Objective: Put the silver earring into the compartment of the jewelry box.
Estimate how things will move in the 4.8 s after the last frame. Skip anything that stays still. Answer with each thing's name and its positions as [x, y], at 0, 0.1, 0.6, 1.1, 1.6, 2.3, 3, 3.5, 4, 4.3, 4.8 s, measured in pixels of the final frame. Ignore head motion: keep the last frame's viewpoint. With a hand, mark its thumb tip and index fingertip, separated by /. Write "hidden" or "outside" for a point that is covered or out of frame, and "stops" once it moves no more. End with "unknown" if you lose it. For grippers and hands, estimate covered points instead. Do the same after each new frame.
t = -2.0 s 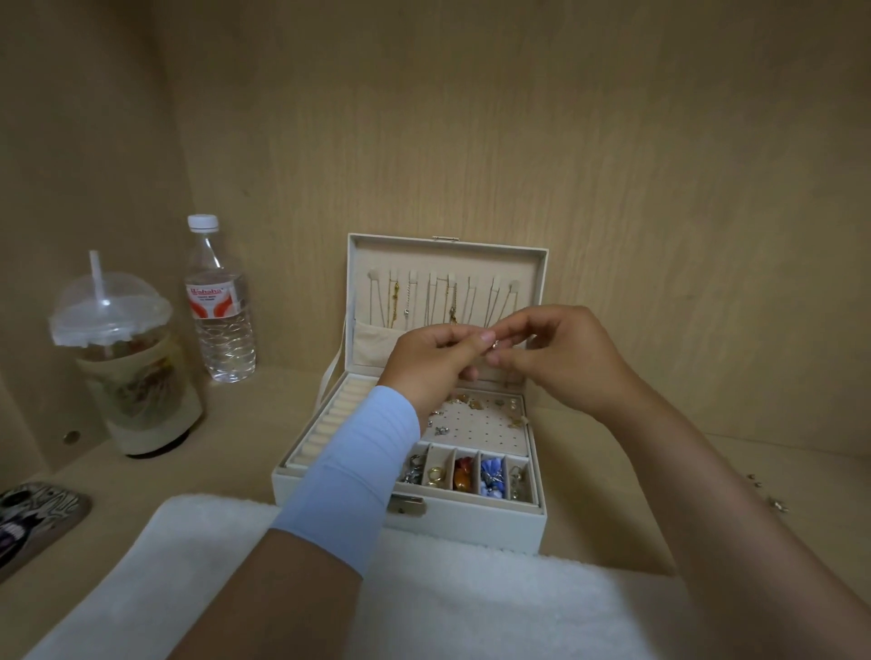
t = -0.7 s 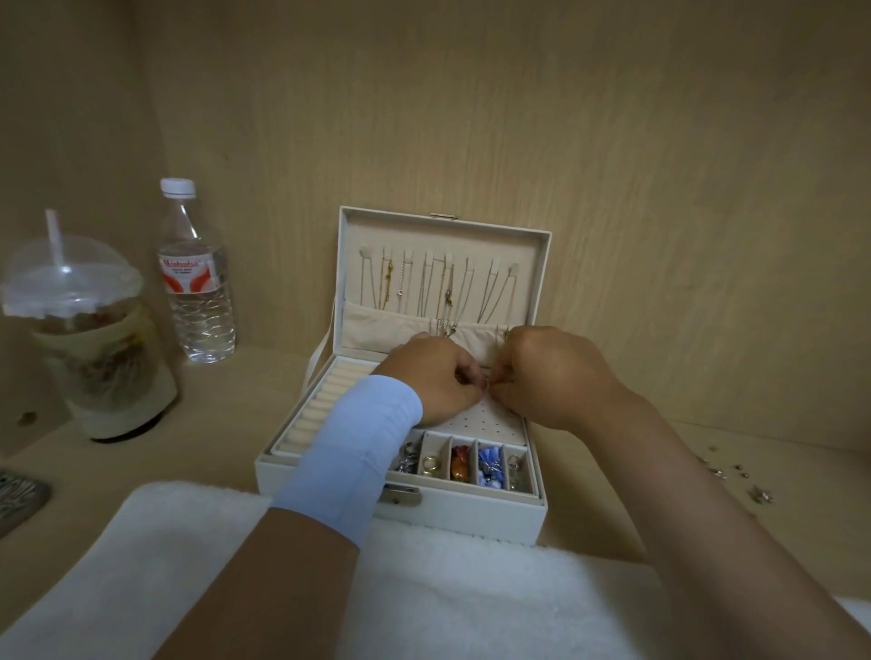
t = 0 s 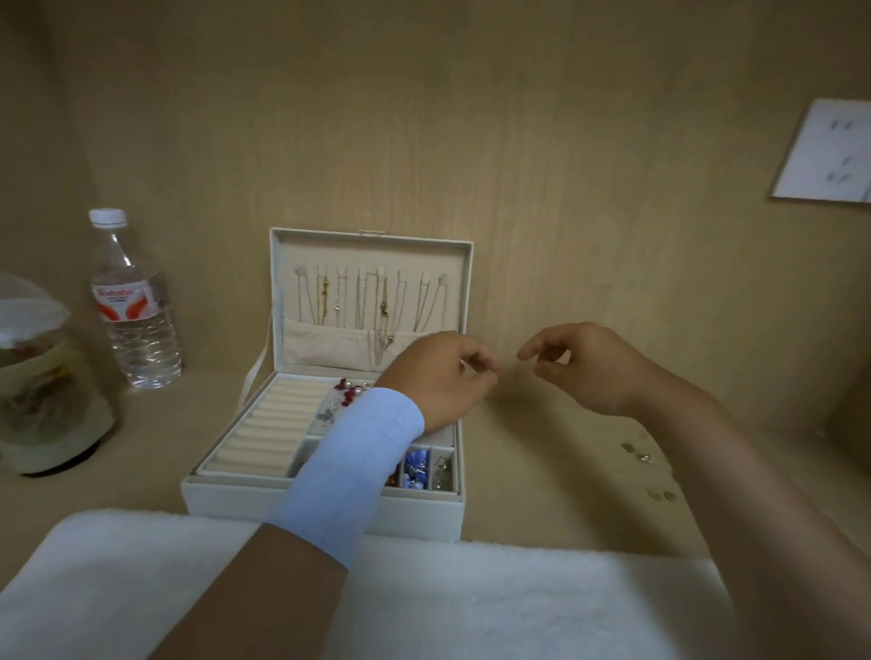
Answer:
tiny stud earring: hidden hidden hidden [639, 417] [637, 398] [628, 414] [536, 340] [411, 318] [402, 337] [404, 332] [411, 339]
tiny stud earring: hidden hidden hidden hidden hidden [633, 423] [537, 332] [416, 317] [420, 345] [423, 384] hidden
left hand: [495, 372]/[503, 367] [544, 380]/[547, 375] [632, 434]/[647, 433] [634, 423]/[642, 414] [650, 409]/[647, 403] [626, 418]/[631, 420] [534, 340]/[540, 358] [419, 320]/[421, 328] [400, 337]/[408, 341] [390, 335]/[406, 326] [404, 346]/[408, 337]
right hand: [537, 364]/[518, 359] [583, 376]/[564, 369] [671, 436]/[651, 426] [649, 425]/[656, 434] [642, 400]/[641, 380] [632, 424]/[648, 437] [540, 323]/[536, 333] [416, 320]/[419, 318] [427, 345]/[420, 352] [422, 378]/[423, 382] [418, 352]/[412, 352]

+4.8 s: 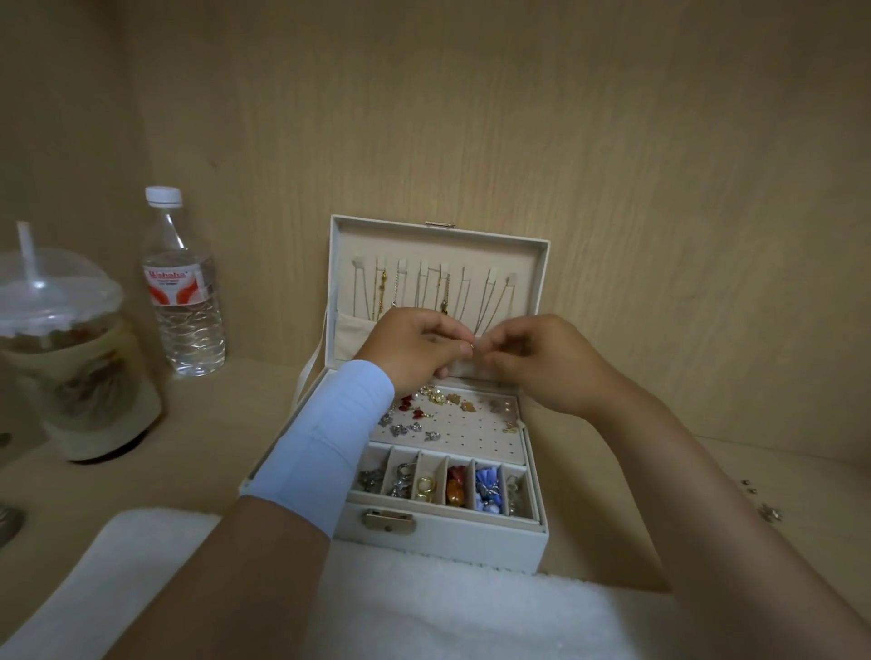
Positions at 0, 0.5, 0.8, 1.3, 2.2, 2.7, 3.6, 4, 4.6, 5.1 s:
tiny stud earring: [474, 343] [484, 356] [479, 393] [477, 392] hidden hidden hidden hidden hidden hidden
silver square earring: hidden hidden hidden hidden hidden [709, 480] [620, 400] [490, 380] [432, 373] [429, 369]
silver square earring: [725, 489] [725, 489] [725, 489] [725, 489] [725, 489] [726, 489] [633, 399] [502, 372] [441, 371] [445, 424]
left hand: [467, 350]/[472, 340] [475, 354]/[485, 353] [462, 379]/[478, 391] [459, 381]/[480, 390] [707, 459]/[720, 458] [708, 483]/[712, 482] [626, 405]/[627, 412] [487, 377]/[500, 360] [431, 374]/[440, 382] [430, 370]/[428, 373]
right hand: [480, 357]/[473, 357] [487, 363]/[487, 359] [476, 396]/[479, 398] [478, 385]/[496, 411] [746, 480]/[723, 474] [731, 478]/[733, 486] [643, 397]/[639, 397] [510, 378]/[506, 368] [437, 384]/[437, 362] [442, 426]/[448, 421]

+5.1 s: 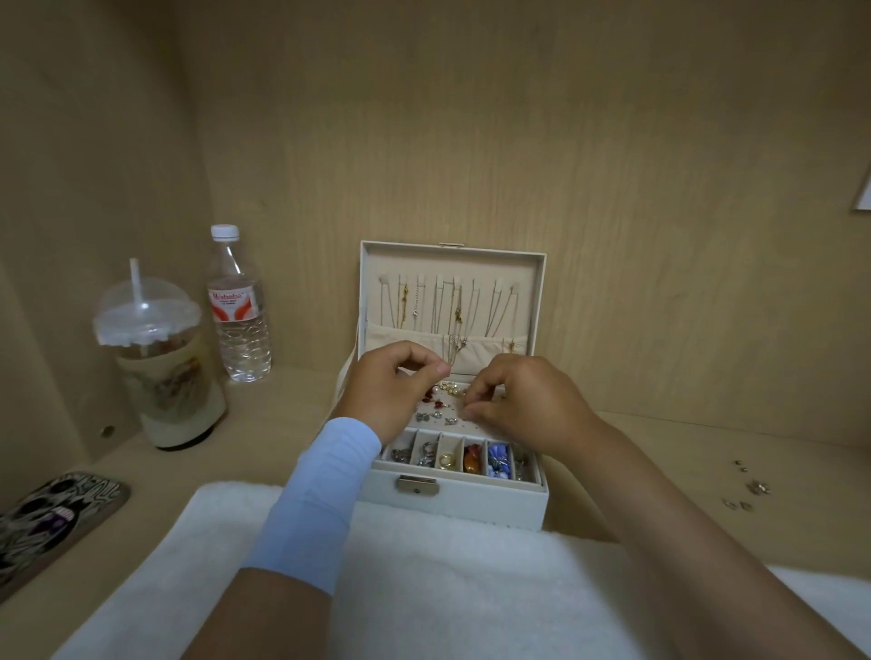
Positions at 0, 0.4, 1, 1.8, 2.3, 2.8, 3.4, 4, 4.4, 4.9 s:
silver square earring: [446, 365] [445, 360] [473, 347] [471, 418] [476, 419] [479, 422] [482, 425] [482, 425] [482, 425] hidden
silver open-frame earring: [729, 504] [729, 504] [729, 504] [729, 504] hidden hidden hidden [708, 479] [662, 413] [531, 370]
silver open-frame earring: [746, 506] [746, 506] [746, 506] [746, 506] [746, 506] hidden hidden [718, 476] [672, 411] [533, 369]
left hand: [447, 365]/[445, 367] [441, 362]/[443, 363] [468, 343]/[470, 340] [458, 406]/[468, 411] [457, 412]/[477, 415] [553, 383]/[565, 378] [753, 499]/[750, 492] [710, 482]/[707, 477] [665, 421]/[669, 414] [527, 376]/[539, 358]
right hand: [458, 412]/[464, 407] [457, 412]/[463, 412] [477, 360]/[473, 341] [473, 419]/[477, 418] [483, 412]/[473, 424] [584, 399]/[570, 395] [756, 496]/[744, 484] [722, 466]/[724, 474] [675, 410]/[671, 412] [537, 370]/[525, 371]

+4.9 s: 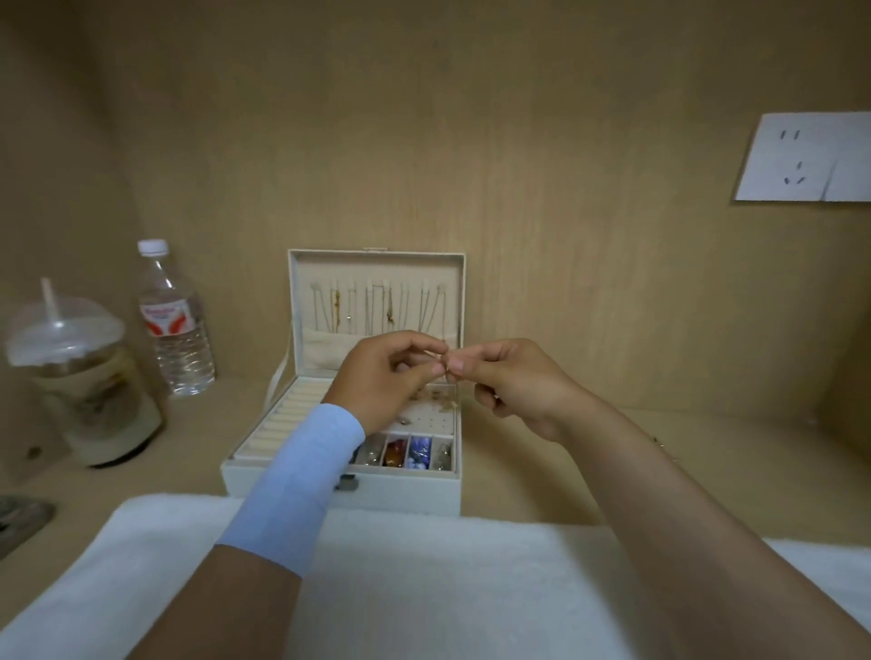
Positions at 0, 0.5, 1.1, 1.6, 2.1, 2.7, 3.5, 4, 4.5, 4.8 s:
silver open-frame earring: [444, 365] [357, 347] [367, 360] [341, 341] [351, 350] [353, 351] [357, 353] [378, 346] [376, 344] [406, 400]
silver open-frame earring: [448, 363] [353, 342] [362, 355] [370, 394] [369, 396] [371, 395] [383, 395] hidden hidden hidden
left hand: [440, 370]/[448, 352] [357, 351]/[363, 351] [372, 359]/[380, 362] [343, 342]/[343, 352] [351, 350]/[357, 355] [350, 349]/[356, 354] [354, 351]/[360, 356] [374, 346]/[381, 349] [370, 343]/[382, 355] [371, 389]/[401, 382]
right hand: [449, 364]/[441, 366] [366, 348]/[368, 339] [378, 364]/[372, 348] [379, 389]/[379, 390] [379, 395]/[377, 396] [380, 393]/[376, 395] [391, 396]/[389, 396] [383, 363]/[380, 341] [383, 351]/[377, 343] [406, 397]/[406, 395]

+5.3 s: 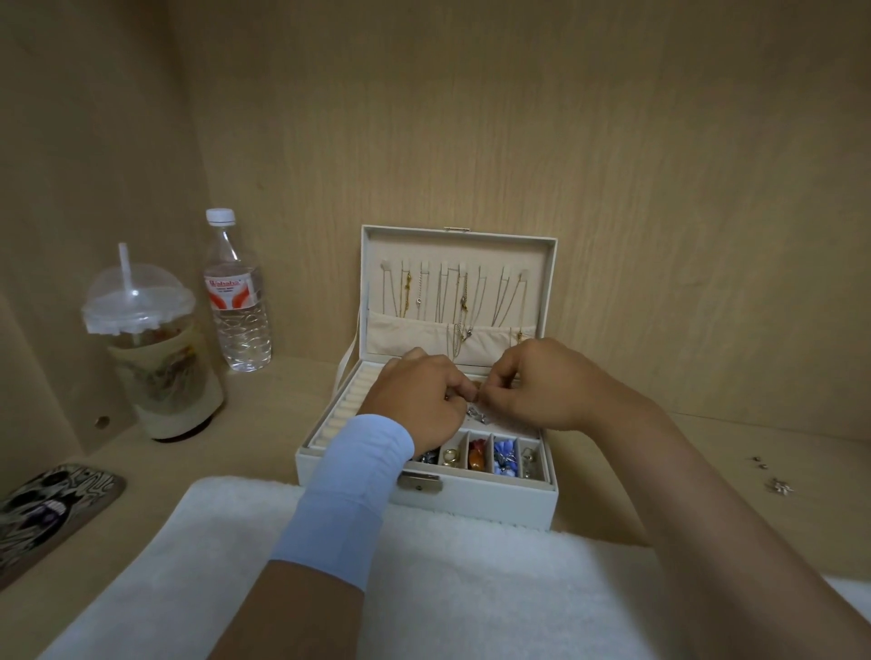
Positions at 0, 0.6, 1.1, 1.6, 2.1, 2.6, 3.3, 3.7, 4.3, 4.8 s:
small dark stud earring: [761, 465] hidden hidden [789, 462] [792, 459] [740, 428] [650, 373] [519, 328] [502, 342] [491, 348]
small dark stud earring: [755, 459] hidden hidden hidden hidden [762, 460] [646, 372] [523, 330] [508, 337] [516, 395]
left hand: [454, 397]/[484, 398] [512, 379]/[533, 379] [726, 438]/[742, 442] [756, 459]/[760, 456] [754, 454]/[752, 461] [711, 433]/[720, 439] [614, 378]/[617, 375] [508, 334]/[512, 334] [501, 348]/[503, 342] [483, 349]/[490, 346]
right hand: [482, 392]/[488, 407] [545, 378]/[532, 381] [776, 434]/[741, 426] [762, 464]/[751, 459] [761, 461]/[763, 464] [742, 453]/[746, 462] [625, 364]/[623, 377] [513, 336]/[515, 333] [512, 340]/[509, 340] [512, 391]/[510, 389]

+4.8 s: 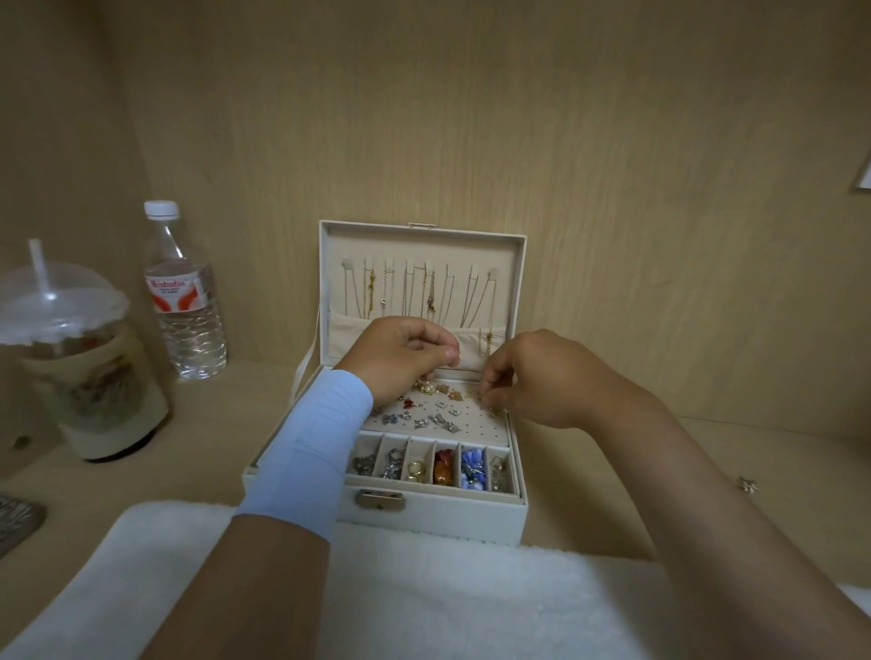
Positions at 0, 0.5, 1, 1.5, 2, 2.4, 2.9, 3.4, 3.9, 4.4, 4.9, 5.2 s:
small dark stud earring: [456, 354] [470, 352] [482, 394] [481, 408] [474, 408] [474, 408] hidden hidden hidden hidden hidden hidden
silver earring cluster: [747, 484] [747, 484] [747, 484] [747, 484] [747, 484] [747, 484] [747, 484] [747, 484] [713, 470] [611, 394] [469, 361] [457, 366]
left hand: [451, 353]/[458, 349] [465, 353]/[467, 339] [460, 364]/[471, 359] [459, 387]/[468, 377] [464, 390]/[471, 378] [462, 387]/[468, 378] [616, 391]/[624, 392] [765, 492]/[748, 473] [712, 463]/[708, 467] [605, 395]/[611, 399] [462, 370]/[468, 377] [450, 361]/[462, 376]
right hand: [481, 396]/[479, 394] [476, 362]/[473, 352] [481, 393]/[480, 390] [483, 406]/[477, 405] [486, 395]/[474, 409] [478, 407]/[467, 408] [656, 408]/[644, 397] [762, 488]/[734, 471] [720, 472]/[726, 474] [628, 412]/[618, 397] [469, 374]/[466, 354] [465, 377]/[459, 367]

